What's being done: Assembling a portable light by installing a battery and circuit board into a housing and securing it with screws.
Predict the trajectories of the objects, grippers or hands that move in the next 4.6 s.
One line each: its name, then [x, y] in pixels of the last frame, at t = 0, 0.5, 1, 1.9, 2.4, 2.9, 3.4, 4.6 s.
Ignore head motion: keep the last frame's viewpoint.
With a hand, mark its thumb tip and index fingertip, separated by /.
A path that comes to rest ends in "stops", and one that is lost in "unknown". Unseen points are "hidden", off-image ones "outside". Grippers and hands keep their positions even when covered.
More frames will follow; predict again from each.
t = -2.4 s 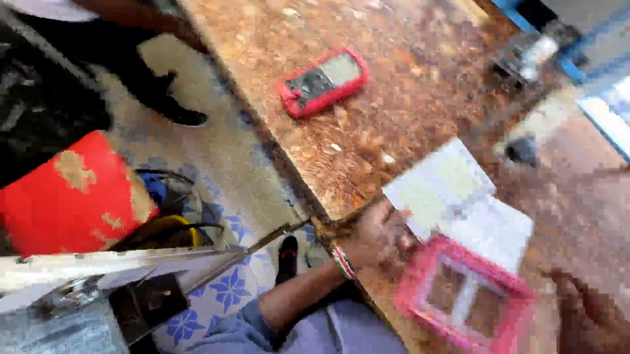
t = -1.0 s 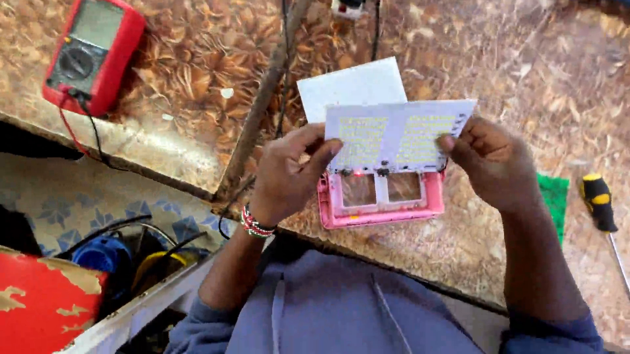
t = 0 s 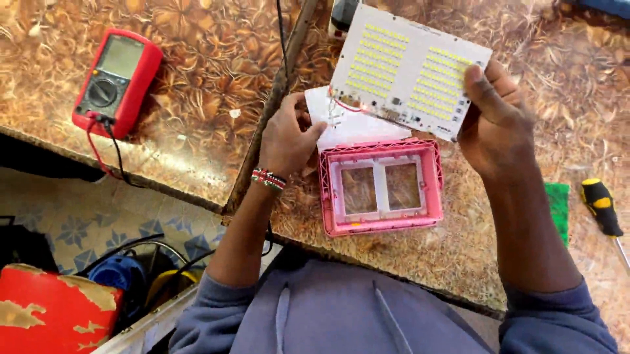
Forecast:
LED circuit board with blue battery: [409, 72] [455, 115] [430, 155] [441, 162] [438, 178] [439, 158] [433, 148] [398, 139]
white-backed solar panel: [349, 123] [357, 92] [367, 104] [396, 101] [385, 105] [372, 111] [358, 110] [376, 98]
left hand: [324, 125]/[306, 100] [330, 94]/[334, 77] [335, 99]/[336, 80] [352, 101]/[358, 78] [346, 113]/[350, 90] [345, 111]/[339, 92] [347, 114]/[335, 105] [341, 140]/[346, 122]
right hand: [473, 72]/[458, 53] [516, 135]/[505, 106] [479, 175]/[469, 148] [498, 186]/[486, 156] [493, 200]/[487, 178] [491, 183]/[489, 159] [491, 161]/[483, 141] [454, 129]/[447, 116]

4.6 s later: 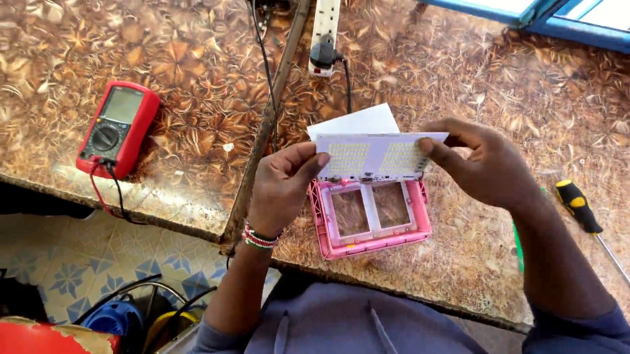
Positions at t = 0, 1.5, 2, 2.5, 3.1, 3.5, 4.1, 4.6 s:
LED circuit board with blue battery: [378, 156] [411, 146] [419, 151] [433, 174] [426, 164] [418, 186] [405, 214] [441, 166]
white-backed solar panel: [354, 122] [355, 137] [362, 113] [345, 131] [327, 120] [314, 101] [313, 101] [375, 162]
left hand: [326, 160]/[331, 145] [335, 137]/[321, 127] [326, 102]/[321, 105] [293, 163]/[286, 154] [253, 175]/[246, 161] [243, 142]/[240, 127] [244, 137]/[240, 123] [297, 221]/[286, 212]
right hand: [425, 144]/[420, 133] [420, 148]/[409, 131] [427, 154]/[417, 137] [447, 163]/[445, 142] [452, 167]/[443, 141] [466, 184]/[444, 162] [443, 229]/[427, 188] [452, 138]/[449, 119]

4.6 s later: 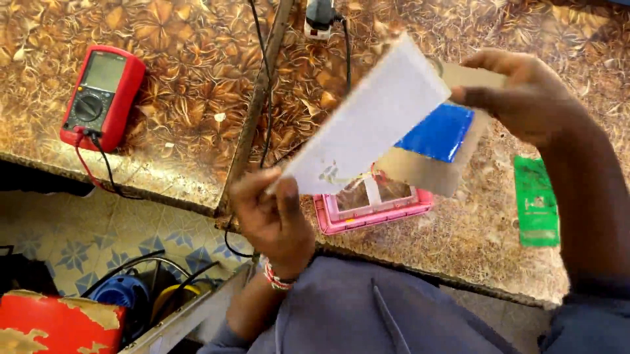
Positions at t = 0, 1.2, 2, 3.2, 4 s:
LED circuit board with blue battery: [441, 133] [372, 181] [388, 188] [385, 177] [372, 174]
white-backed solar panel: [369, 123] [438, 261] [463, 237] [493, 202] [506, 211]
pink plastic housing: [373, 197] [373, 197] [375, 181] [365, 173] [360, 164]
left hand: [286, 188]/[274, 179] [384, 279]/[393, 272] [377, 217]/[408, 152] [381, 222]/[366, 150] [384, 211]/[363, 143]
right hand: [454, 100]/[453, 81] [352, 152]/[349, 129] [489, 259]/[481, 257] [518, 216]/[504, 200] [537, 230]/[525, 216]

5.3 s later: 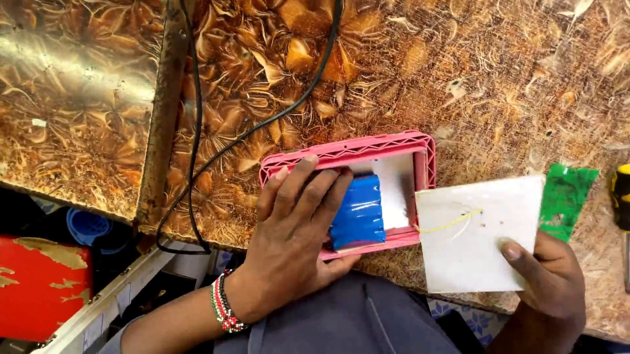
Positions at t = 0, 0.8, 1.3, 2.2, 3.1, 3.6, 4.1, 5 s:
LED circuit board with blue battery: [362, 205] [364, 195] [365, 193] [345, 192] [341, 185] [346, 185] [343, 183] [339, 185]
white-backed solar panel: [477, 234] [465, 205] [460, 200] [468, 182] stops
pink plastic housing: [349, 199] [352, 184] [350, 182] [350, 185] [348, 175] [352, 173] [347, 175] [344, 176]
left hand: [365, 253]/[349, 176] [361, 247]/[355, 167] [364, 243]/[366, 164] [321, 261]/[266, 171] [313, 237]/[265, 170] [316, 233]/[266, 170] [314, 252]/[297, 191] [281, 227]/[282, 232]
right hand: [511, 247]/[492, 228] [505, 213]/[510, 189] [494, 208]/[519, 185] [354, 266]/[368, 171] [347, 238]/[336, 153] [357, 236]/[344, 155] [346, 255]/[343, 158] [351, 234]/[346, 158]

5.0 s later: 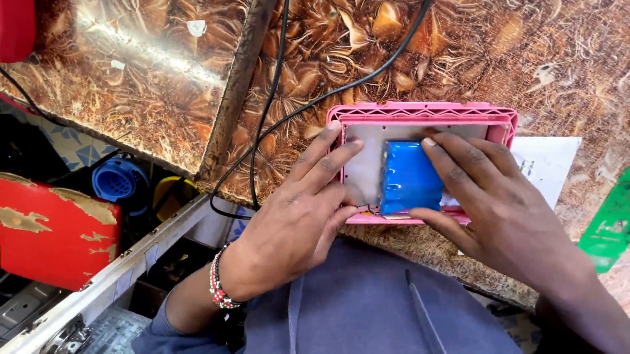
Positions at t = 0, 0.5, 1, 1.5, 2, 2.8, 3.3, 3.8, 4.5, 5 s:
LED circuit board with blue battery: [409, 172] [412, 171] [411, 173] [414, 173] [418, 176] [421, 181] stops
pink plastic housing: [420, 163] [418, 165] [415, 166] [414, 165] [407, 165] [420, 173] stops
small metal screw: hidden hidden hidden hidden hidden hidden hidden hidden [393, 214] [458, 180]
left hand: [352, 206]/[350, 211] [366, 223]/[360, 199] [359, 222]/[374, 181] [389, 234]/[389, 153] [421, 233]/[436, 141] [413, 230]/[407, 147] [316, 104]/[326, 86] [354, 162]/[355, 149] [378, 220]/[395, 204] [398, 249]/[397, 200]
right hand: [413, 222]/[425, 145] [425, 233]/[423, 142] [433, 229]/[433, 141] [493, 258]/[516, 167] [498, 245]/[523, 232] unknown

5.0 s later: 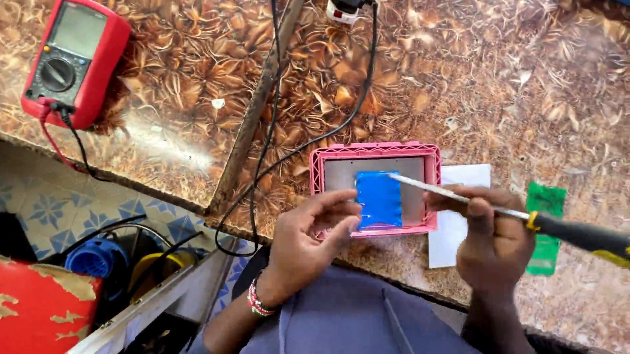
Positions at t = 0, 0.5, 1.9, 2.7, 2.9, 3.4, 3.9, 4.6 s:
black and yellow screwdriver: [537, 222] [509, 151] [481, 146] [501, 159] [524, 180] [539, 289] [515, 293] [498, 252]
small metal screw: [391, 175] [395, 161] hidden hidden hidden hidden hidden hidden
left hand: [357, 224]/[353, 192] [385, 243]/[368, 168] [433, 226]/[425, 146] [334, 117]/[343, 96] [313, 133]/[307, 113] [343, 198]/[349, 187] [340, 220]/[348, 211] [364, 245]/[370, 207]
right hand: [475, 199]/[460, 193] [450, 153]/[441, 166] [412, 168]/[415, 159] [429, 165]/[413, 157] [439, 175]/[428, 165] [466, 253]/[449, 233] [439, 250]/[425, 236] [434, 235]/[420, 221]

